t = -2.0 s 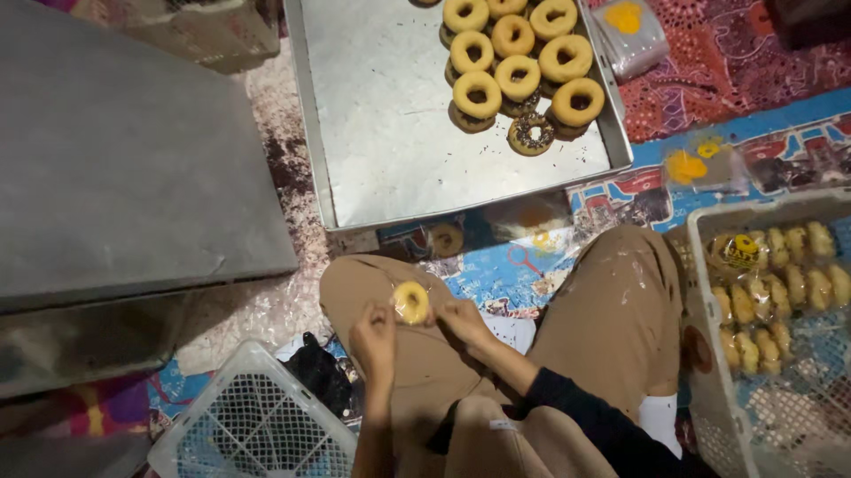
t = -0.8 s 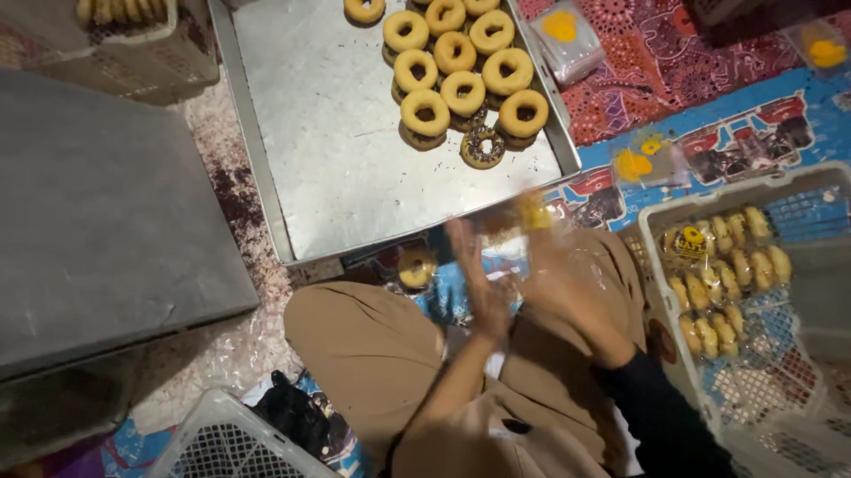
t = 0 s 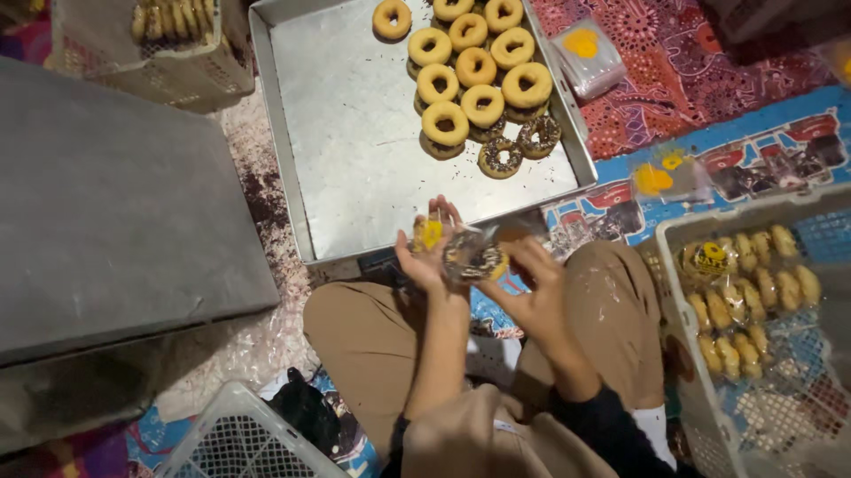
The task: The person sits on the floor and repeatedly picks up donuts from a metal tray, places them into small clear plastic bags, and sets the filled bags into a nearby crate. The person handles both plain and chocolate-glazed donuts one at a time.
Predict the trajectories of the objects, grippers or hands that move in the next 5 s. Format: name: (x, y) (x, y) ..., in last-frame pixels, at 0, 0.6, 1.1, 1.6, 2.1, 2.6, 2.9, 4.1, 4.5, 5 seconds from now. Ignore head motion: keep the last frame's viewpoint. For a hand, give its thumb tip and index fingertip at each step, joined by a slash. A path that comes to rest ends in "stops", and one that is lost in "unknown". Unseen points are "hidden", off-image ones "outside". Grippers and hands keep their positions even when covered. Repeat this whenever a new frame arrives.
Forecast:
bagged donut: hidden hidden hidden hidden hidden (488, 295) (610, 404) hidden hidden hidden
bagged donut: hidden hidden hidden hidden hidden (479, 308) (605, 423) hidden hidden hidden
chocolate sprinkle donut: (473, 258) (445, 309) (508, 320) (409, 318) (425, 292) (495, 278) (615, 385) hidden hidden hidden
clear bag with yellow logo: (428, 235) (442, 301) (507, 317) (409, 316) (425, 289) (495, 278) (615, 385) hidden hidden hidden
clear bag with yellow logo: hidden hidden hidden hidden hidden hidden hidden hidden (524, 230) (417, 257)
left hand: (396, 231)/(416, 218) (429, 279)/(428, 255) (498, 342)/(493, 332) (382, 265)/(383, 271) (406, 300)/(396, 305) (489, 309)/(470, 276) (625, 460)/(600, 345) (386, 317)/(383, 308) (455, 298)/(440, 276) (378, 243)/(391, 235)
right hand: (481, 278)/(499, 241) (470, 310)/(464, 297) (502, 335)/(506, 317) (443, 294)/(428, 266) (429, 306)/(440, 302) (487, 320)/(509, 273) (590, 424)/(621, 367) (489, 224)/(489, 199) (510, 266)/(514, 263) (469, 258)/(477, 234)

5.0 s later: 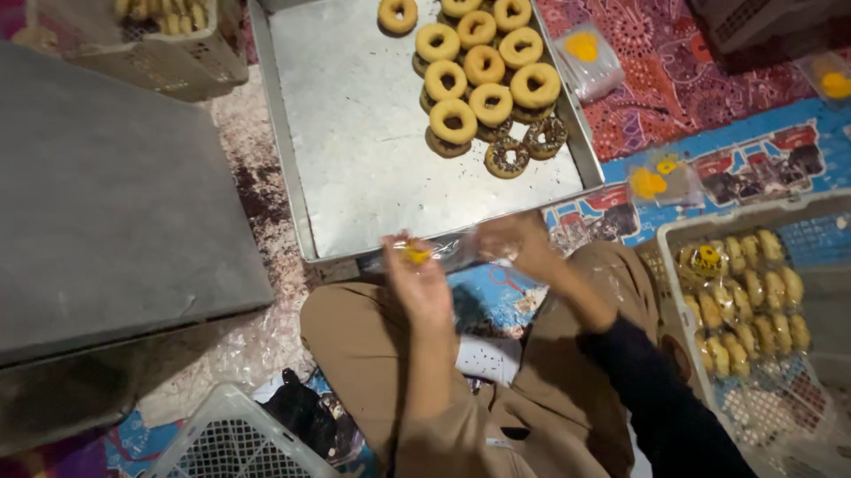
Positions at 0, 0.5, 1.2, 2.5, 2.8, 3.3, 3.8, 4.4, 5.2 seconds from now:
chocolate sprinkle donut: (507, 158) (485, 212) (435, 248) (533, 338) (492, 289) (536, 330) (522, 374) (455, 332) (402, 298)
clear bag with yellow logo: (425, 252) (398, 234) (388, 242) (546, 341) (502, 295) (546, 337) (531, 375) (459, 330) (404, 295)
left hand: (387, 238)/(399, 230) (352, 230)/(373, 213) (394, 249)/(350, 212) (513, 305)/(514, 294) (529, 331)/(519, 314) (532, 350)/(517, 337) (527, 348)/(533, 332) (479, 332)/(476, 324) (386, 279)/(384, 281)
right hand: (479, 255)/(486, 230) (495, 231)/(504, 193) (459, 280)/(472, 242) (570, 304)/(556, 285) (540, 340)/(534, 309) (570, 346)/(563, 335) (561, 319)/(552, 313) (497, 341)/(485, 328) (428, 275)/(426, 278)

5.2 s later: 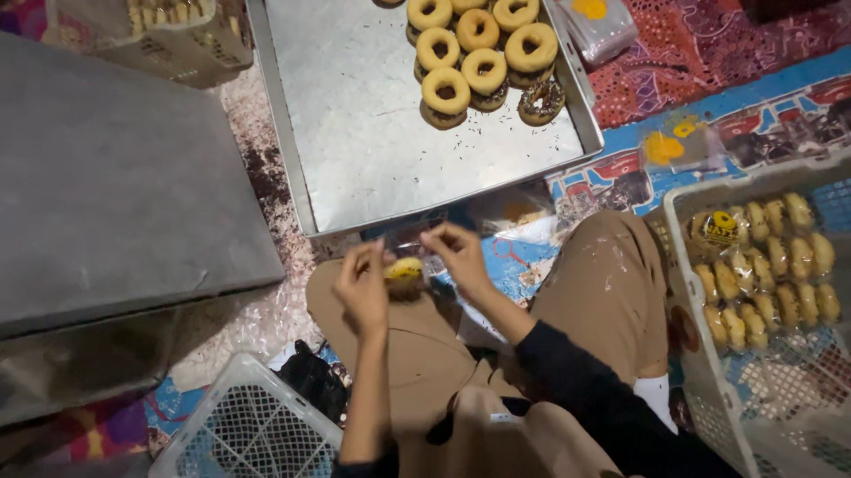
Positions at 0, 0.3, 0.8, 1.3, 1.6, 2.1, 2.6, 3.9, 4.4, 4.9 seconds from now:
chocolate sprinkle donut: (403, 275) (397, 308) hidden hidden hidden hidden hidden hidden hidden hidden
chocolate sprinkle donut: (541, 102) (541, 102) (541, 102) (541, 102) (541, 102) (541, 101) (472, 233) (453, 337) (403, 288) hidden
clear bag with yellow logo: (403, 271) (397, 308) hidden hidden hidden hidden hidden hidden hidden hidden
clear bag with yellow logo: hidden hidden hidden (490, 228) (543, 236) (391, 236) (433, 215) (452, 325) (403, 288) hidden
left hand: (383, 255)/(382, 257) (378, 307)/(373, 314) (451, 236)/(441, 225) (496, 230)/(479, 232) (557, 279)/(546, 250) (356, 229)/(366, 219) (402, 208)/(420, 184) (446, 301)/(450, 295) (381, 295)/(375, 304) (397, 229)/(382, 227)
right hand: (427, 251)/(426, 254) (470, 265)/(475, 265) (521, 221)/(530, 217) (506, 234)/(506, 229) (525, 276)/(523, 253) (551, 114)/(555, 81) (477, 256)/(495, 218) (572, 249)/(575, 229) (426, 291)/(425, 300) (492, 232)/(493, 210)

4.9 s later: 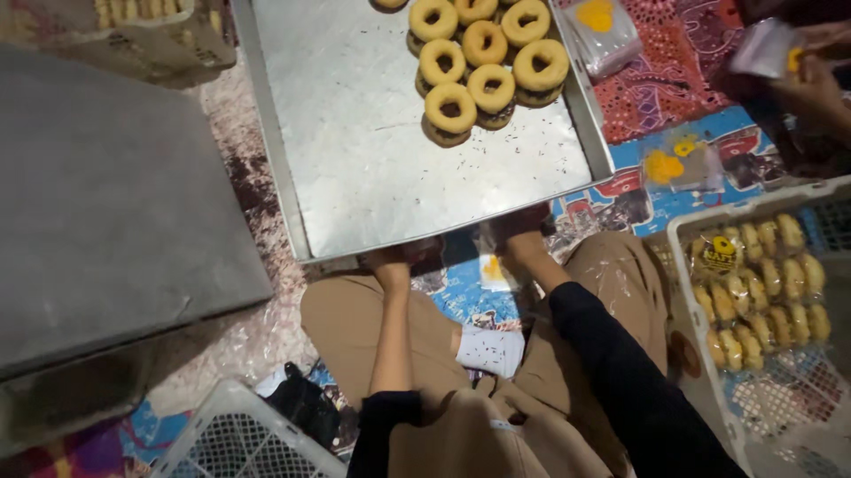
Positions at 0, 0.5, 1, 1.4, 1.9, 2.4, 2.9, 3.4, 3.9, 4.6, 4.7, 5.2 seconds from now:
chocolate sprinkle donut: (449, 109) (449, 109) (458, 98) (451, 257) (484, 296) (557, 352) (436, 338) (413, 290) (464, 273) (727, 392) (732, 381) (777, 411)
clear bag with yellow logo: hidden (562, 246) (338, 238) (396, 234) (491, 309) (573, 376) (438, 345) (413, 291) (465, 273) (728, 392) (732, 381) (777, 411)
left hand: (398, 242)/(383, 240) (564, 296)/(571, 270) (301, 239)/(318, 225) (371, 229)/(378, 199) (437, 264)/(424, 242) (547, 377)/(541, 370) (404, 281)/(409, 281) (396, 295)/(388, 303) (440, 259)/(444, 257) (536, 306)/(546, 294) (517, 305)/(530, 297) (428, 322)/(444, 312)
right hand: (497, 244)/(498, 222) (550, 285)/(554, 254) (442, 112)/(467, 88) (458, 281)/(475, 232) (489, 315)/(482, 300) (549, 379)/(548, 365) (476, 306)/(466, 281) (422, 293)/(433, 293) (461, 272)/(486, 245) (698, 382)/(735, 375) (713, 364)/(740, 361) (496, 250)/(511, 239)

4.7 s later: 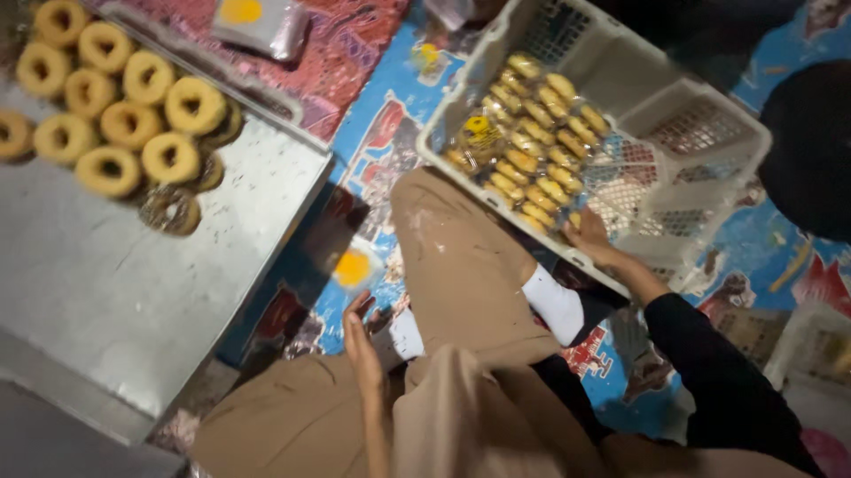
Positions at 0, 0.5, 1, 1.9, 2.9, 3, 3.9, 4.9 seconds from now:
chocolate sprinkle donut: (574, 222) (617, 211) stops
chocolate sprinkle donut: (170, 211) (170, 211) (170, 211) (227, 336) (304, 416) (260, 403) (259, 383) (311, 300)
clear bag with yellow logo: (574, 222) (617, 211) stops
clear bag with yellow logo: hidden hidden (379, 254) (202, 337) (319, 388) (277, 375) (264, 377) (311, 300)
left hand: (353, 314)/(368, 292) (298, 387)/(313, 361) (364, 272)/(362, 261) (138, 395)/(141, 365) (249, 414)/(241, 409) (250, 458)/(235, 456) (183, 409)/(188, 405) (365, 264)/(364, 251)
right hand: (555, 219)/(574, 198) (336, 263)/(343, 243) (371, 281)/(358, 270) (227, 354)/(201, 303) (259, 414)/(224, 409) (271, 431)/(236, 430) (271, 368)/(250, 351) (377, 272)/(364, 263)

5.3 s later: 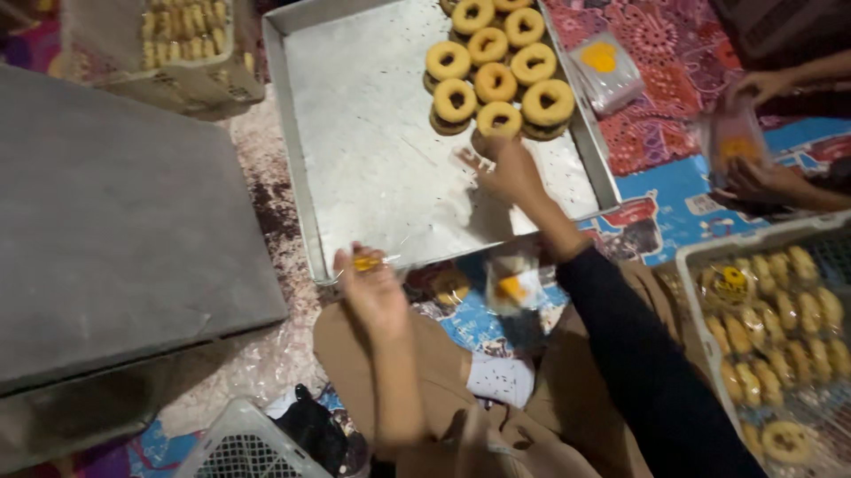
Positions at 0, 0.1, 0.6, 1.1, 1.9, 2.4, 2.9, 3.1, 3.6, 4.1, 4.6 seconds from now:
chocolate sprinkle donut: (499, 121) (500, 120) (443, 296) (459, 351) (428, 460) (407, 372) (437, 315) (450, 291) (450, 291) (450, 291) hidden
chocolate sprinkle donut: (548, 102) (548, 102) (548, 102) (548, 102) (548, 102) (548, 102) (548, 102) (548, 102) (550, 110) (506, 265) (420, 258)
clear bag with yellow logo: (364, 263) (341, 269) (392, 269) (457, 381) (432, 469) (407, 374) (437, 315) (450, 291) (450, 291) (450, 291) hidden
clear bag with yellow logo: hidden hidden hidden hidden hidden hidden hidden (513, 269) (369, 271) (406, 249) (407, 260)
left hand: (341, 253)/(347, 247) (313, 264)/(322, 255) (372, 268)/(382, 235) (416, 312)/(416, 282) (413, 360)/(420, 353) (388, 363)/(381, 371) (462, 281)/(454, 275) (520, 280)/(510, 273) (350, 267)/(358, 259) (369, 247)/(385, 231) (416, 267)/(386, 229)
right hand: (471, 188)/(481, 173) (474, 135)/(504, 117) (454, 315)/(465, 263) (475, 353)/(461, 335) (548, 319)/(548, 287) (448, 366)/(455, 366) (503, 271)/(506, 263) (529, 296)/(522, 285) (494, 173)/(520, 146) (510, 278)/(526, 224) (468, 307)/(466, 278)

